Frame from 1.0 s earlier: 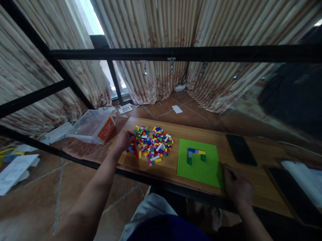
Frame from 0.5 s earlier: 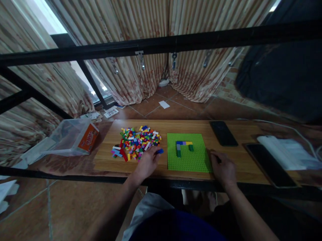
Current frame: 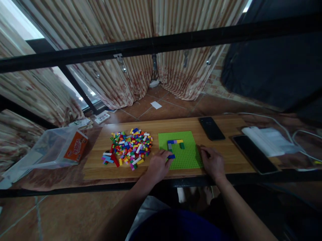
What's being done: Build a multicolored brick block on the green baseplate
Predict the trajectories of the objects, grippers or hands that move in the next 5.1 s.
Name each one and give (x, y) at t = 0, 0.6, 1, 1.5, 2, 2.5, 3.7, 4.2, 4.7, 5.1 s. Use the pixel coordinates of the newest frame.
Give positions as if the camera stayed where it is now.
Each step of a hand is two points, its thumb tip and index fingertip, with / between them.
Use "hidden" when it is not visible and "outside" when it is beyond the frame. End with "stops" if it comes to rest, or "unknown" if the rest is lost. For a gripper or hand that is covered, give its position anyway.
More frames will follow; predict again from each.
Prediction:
blue brick: (172, 157) (186, 152) (185, 151) (184, 150) (183, 149) (183, 150) hidden hidden hidden (184, 150)
left hand: (172, 159)/(173, 156) (183, 153)/(188, 153) (173, 154)/(176, 144) (171, 160)/(173, 150) (171, 160)/(174, 152) (171, 160)/(174, 152) (184, 162)/(186, 151) (188, 161)/(188, 150) (188, 160)/(189, 149) (169, 165)/(170, 152)
right hand: (202, 150)/(200, 149) (203, 150)/(200, 149) (203, 150)/(200, 149) (187, 153)/(187, 151) (183, 151)/(187, 155) (183, 150)/(186, 155) (215, 154)/(213, 154) stops

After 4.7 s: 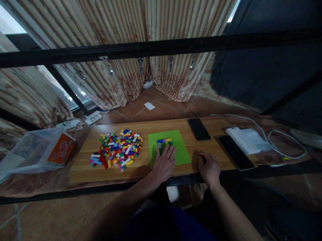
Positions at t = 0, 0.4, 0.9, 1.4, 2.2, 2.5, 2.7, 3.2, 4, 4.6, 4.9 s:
yellow brick: hidden hidden hidden hidden hidden hidden hidden hidden (123, 138) (123, 130) (142, 126)
left hand: (175, 160)/(177, 149) (157, 166)/(159, 153) (147, 175)/(149, 165) (147, 178)/(150, 166) (84, 158)/(84, 152) (86, 156)/(86, 151) stops
right hand: (200, 156)/(199, 155) (200, 156)/(199, 155) (188, 151)/(187, 149) (154, 142)/(160, 134) (145, 139)/(148, 133) (129, 132)/(126, 131) (128, 133)/(126, 133) (131, 137)/(128, 137) (126, 138)/(126, 138) (127, 130)/(127, 131) (146, 127)/(145, 128)

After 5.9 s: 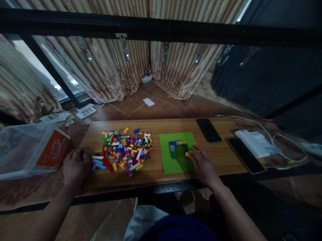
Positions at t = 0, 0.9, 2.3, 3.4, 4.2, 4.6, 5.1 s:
yellow brick: (188, 154) (178, 156) stops
long white brick: (139, 154) (139, 154) (139, 154) (139, 154) (140, 156) (142, 153) (154, 155)
right hand: (191, 156)/(188, 154) (180, 157)/(177, 155) (201, 140)/(196, 135) (163, 143)/(162, 132) (142, 158)/(139, 153) (146, 154)/(143, 152) (158, 154)/(152, 151)

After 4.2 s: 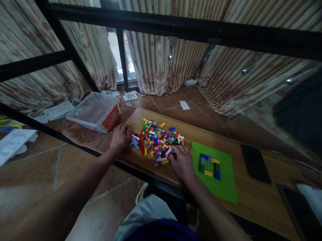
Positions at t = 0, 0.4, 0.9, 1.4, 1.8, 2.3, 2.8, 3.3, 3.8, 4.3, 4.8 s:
long white brick: (169, 151) (174, 150) (183, 157) (182, 158) (183, 160) (184, 161) (182, 156) (177, 147) (177, 152) (184, 157) (184, 156)
right hand: (171, 154)/(169, 148) (177, 152)/(175, 149) (188, 158)/(183, 153) (182, 156)/(184, 149) (183, 157)/(183, 150) (183, 154)/(182, 152) (184, 147)/(181, 148) (171, 145)/(170, 142) (179, 149)/(177, 142) (184, 150)/(183, 149) (186, 153)/(185, 148)

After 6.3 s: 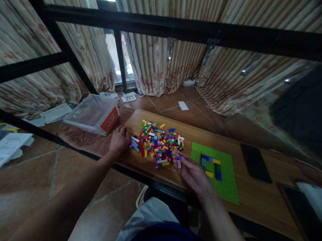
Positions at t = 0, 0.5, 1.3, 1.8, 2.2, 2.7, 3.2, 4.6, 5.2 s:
long white brick: (179, 162) (183, 177) (192, 151) (184, 159) stops
small purple brick: (179, 158) (184, 173) hidden hidden (205, 160) (222, 176) (219, 176) stops
right hand: (181, 158)/(178, 151) (186, 172)/(184, 169) (190, 149)/(190, 148) unknown

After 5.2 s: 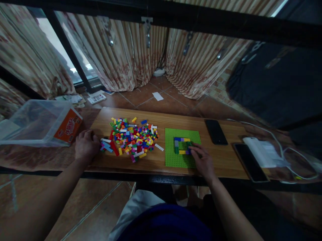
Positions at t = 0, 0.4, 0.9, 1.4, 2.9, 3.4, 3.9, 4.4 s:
long white brick: (159, 147) (159, 147) (159, 147) (164, 146) (180, 142) stops
right hand: (193, 151)/(190, 149) (196, 150)/(193, 147) (161, 150)/(159, 146) (166, 148)/(162, 145) (185, 143)/(182, 143) (185, 142)/(183, 142) (185, 138)/(186, 136) (182, 138)/(184, 137)

